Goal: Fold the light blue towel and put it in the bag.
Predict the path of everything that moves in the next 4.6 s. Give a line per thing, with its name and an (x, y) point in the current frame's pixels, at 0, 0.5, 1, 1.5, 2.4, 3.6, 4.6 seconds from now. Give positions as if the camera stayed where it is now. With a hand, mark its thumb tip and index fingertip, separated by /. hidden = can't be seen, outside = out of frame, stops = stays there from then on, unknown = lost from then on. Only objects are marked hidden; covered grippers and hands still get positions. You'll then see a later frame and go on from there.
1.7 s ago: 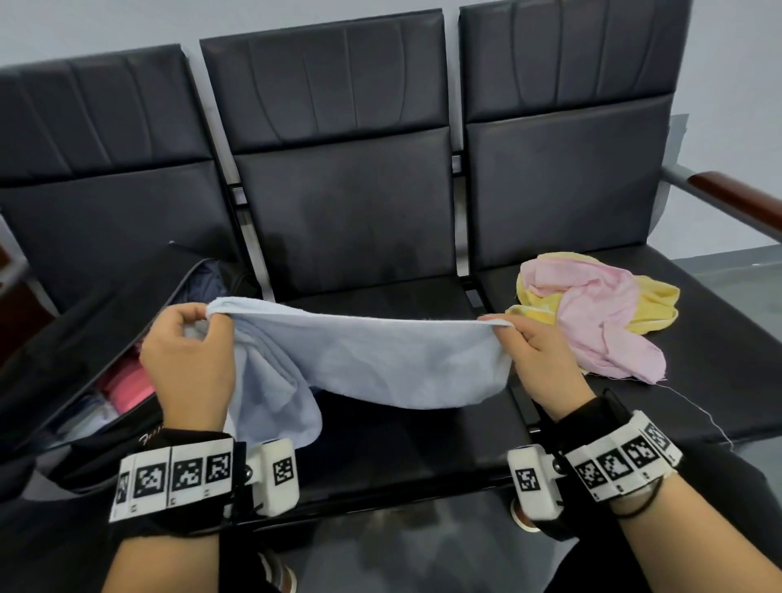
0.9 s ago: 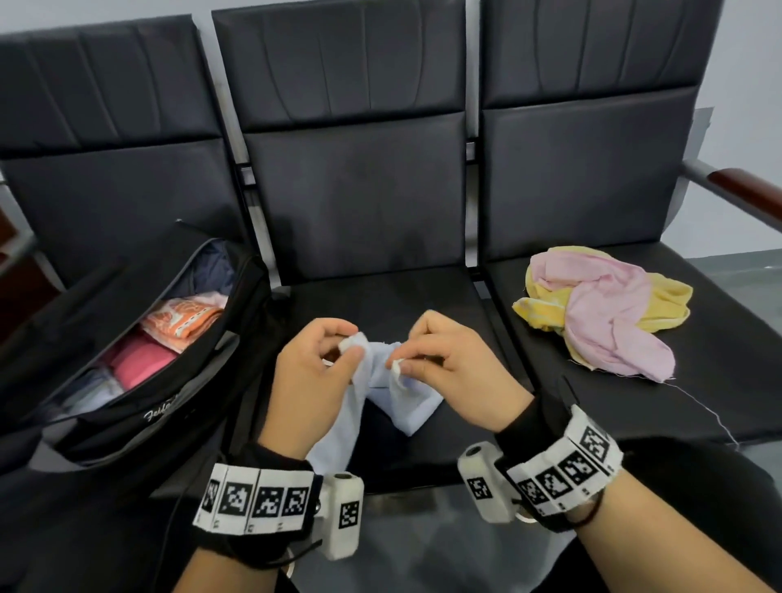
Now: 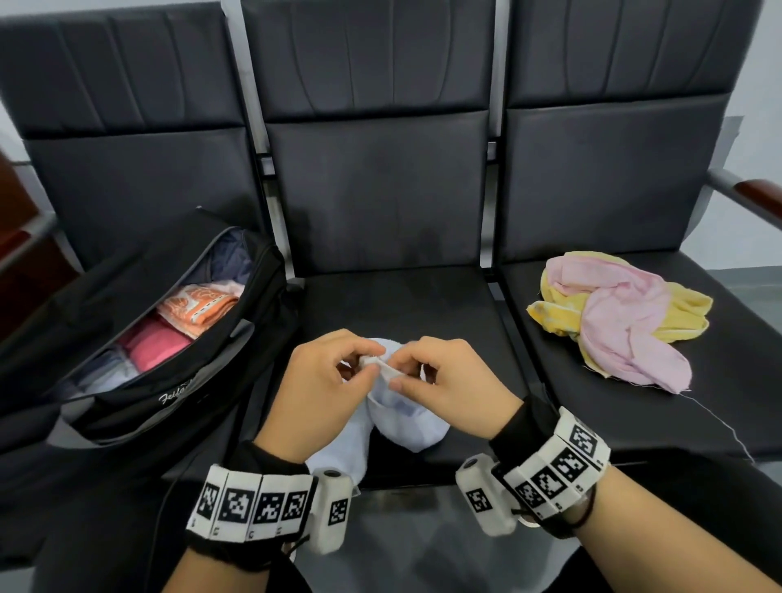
light blue towel: (385, 410) (350, 398) (343, 351) (366, 343) (366, 256) (392, 391) (425, 398)
left hand: (372, 366)/(389, 355) (277, 305)/(296, 294) (184, 282)/(200, 268) (173, 277)/(184, 263) (186, 218)/(199, 205) (286, 350)/(292, 344) (317, 413)/(332, 414)
right hand: (392, 381)/(391, 380) (430, 445)/(449, 431) (495, 288)/(488, 287) (530, 247)/(517, 242) (520, 189)/(528, 180) (484, 334)/(484, 325) (510, 381)/(509, 383)

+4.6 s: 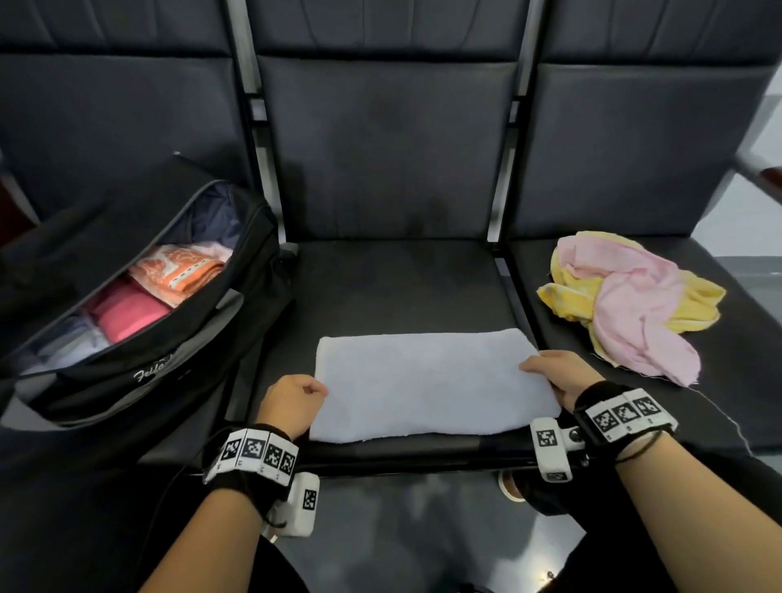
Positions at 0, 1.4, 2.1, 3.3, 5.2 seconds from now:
light blue towel: (431, 384) (366, 380) (385, 382) (393, 384) (115, 311)
left hand: (314, 395)/(330, 397) (312, 400)/(327, 381) (344, 409)/(346, 398) (354, 383)/(354, 375) (115, 302)/(117, 312)
right hand: (521, 369)/(520, 371) (414, 439)/(385, 426) (438, 386)/(417, 362) (426, 376)/(436, 359) (143, 316)/(141, 294)

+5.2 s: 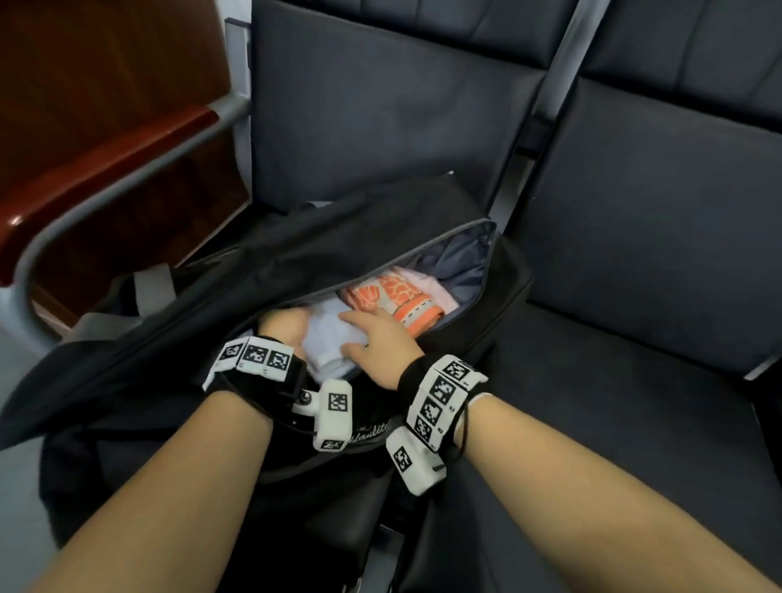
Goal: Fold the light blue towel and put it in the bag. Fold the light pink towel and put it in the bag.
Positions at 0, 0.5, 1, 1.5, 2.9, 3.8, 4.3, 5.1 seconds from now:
light blue towel: (328, 339) (361, 357) hidden hidden (501, 548) stops
left hand: (309, 307)/(301, 312) (350, 307)/(324, 313) outside outside outside outside outside outside
right hand: (345, 347)/(343, 315) (402, 366)/(392, 332) outside outside outside outside outside outside

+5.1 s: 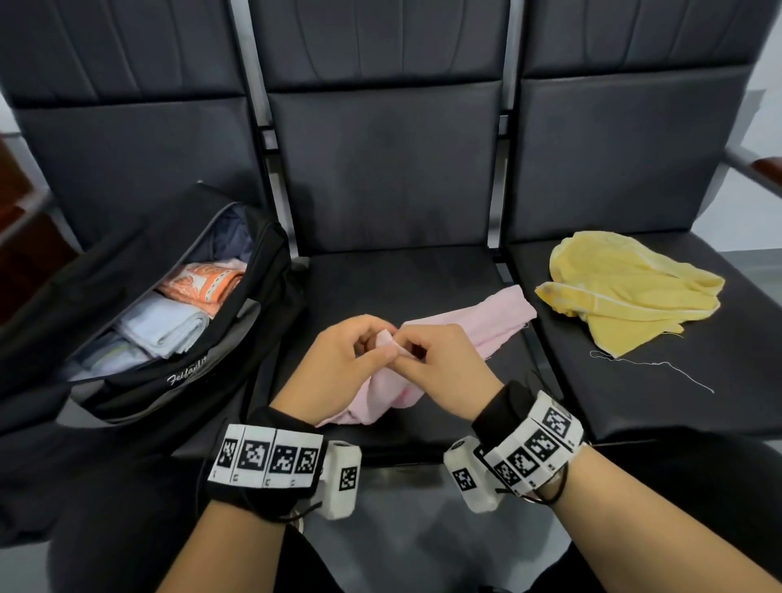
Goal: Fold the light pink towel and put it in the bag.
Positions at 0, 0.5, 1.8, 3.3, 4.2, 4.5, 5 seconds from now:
light pink towel: (409, 361) (347, 365) (396, 361) (420, 371) (407, 381) (383, 362) (370, 333)
left hand: (394, 345)/(400, 340) (187, 277)/(197, 285) (333, 292)/(334, 299) (413, 320)/(419, 306) (388, 330)/(407, 320) (331, 286)/(347, 272) (277, 257)/(291, 240)
right hand: (381, 350)/(396, 367) (454, 363)/(463, 374) (485, 355)/(483, 362) (432, 330)/(433, 338) (425, 363)/(434, 370) (467, 406)/(478, 409) (508, 321)/(494, 314)

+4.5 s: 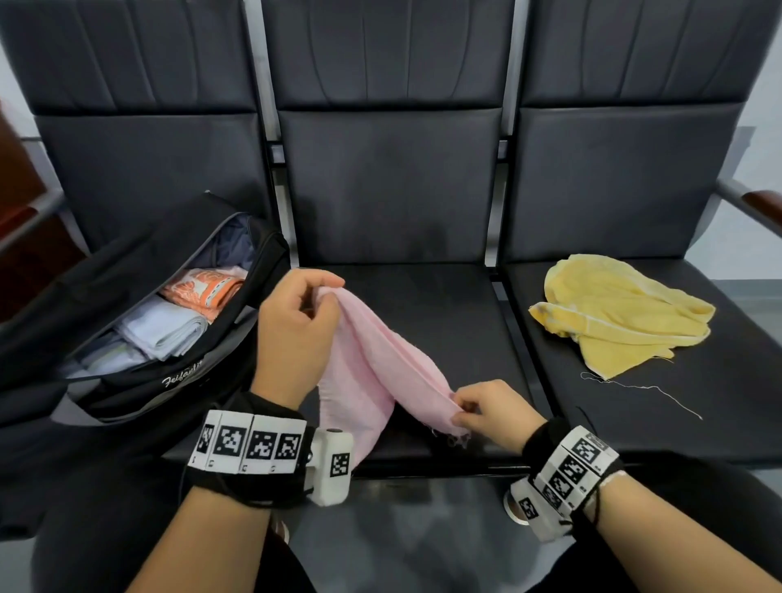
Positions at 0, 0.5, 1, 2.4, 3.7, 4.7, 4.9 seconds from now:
light pink towel: (373, 373) (361, 343) (372, 314) (385, 299) (393, 374) (412, 393) (382, 389)
left hand: (326, 297)/(341, 284) (276, 267)/(290, 251) (225, 238)/(240, 221) (251, 291)/(266, 283) (303, 336)/(308, 323) (328, 382)/(337, 383) (336, 374)/(343, 376)
right hand: (455, 420)/(465, 424) (498, 338)/(484, 331) (526, 262)/(522, 261) (519, 292)/(517, 291) (464, 319)/(460, 315) (481, 367)/(474, 364) (412, 362)/(406, 356)

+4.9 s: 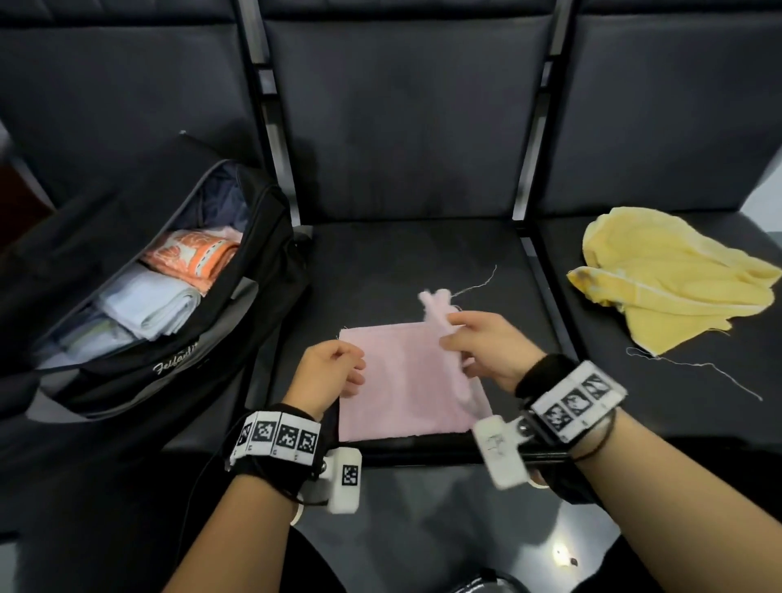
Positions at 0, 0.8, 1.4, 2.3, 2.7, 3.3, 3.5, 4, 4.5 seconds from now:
light pink towel: (409, 377) (388, 378) (391, 363) (397, 364) (416, 383) (415, 379) (413, 385) (435, 389) (406, 353)
left hand: (352, 355)/(360, 358) (342, 385)/(346, 354) (413, 429)/(399, 404) (360, 401)/(367, 398) (371, 395)/(366, 394) (370, 369)/(362, 376) (369, 373)/(358, 377) (440, 404)/(434, 339) (406, 349)/(397, 324)
right hand: (442, 345)/(436, 339) (418, 389)/(402, 369) (438, 427)/(416, 414) (448, 384)/(435, 378) (460, 373)/(457, 369) (448, 360)/(446, 345) (444, 369)/(450, 364) (449, 370)/(446, 357) (421, 325)/(435, 267)

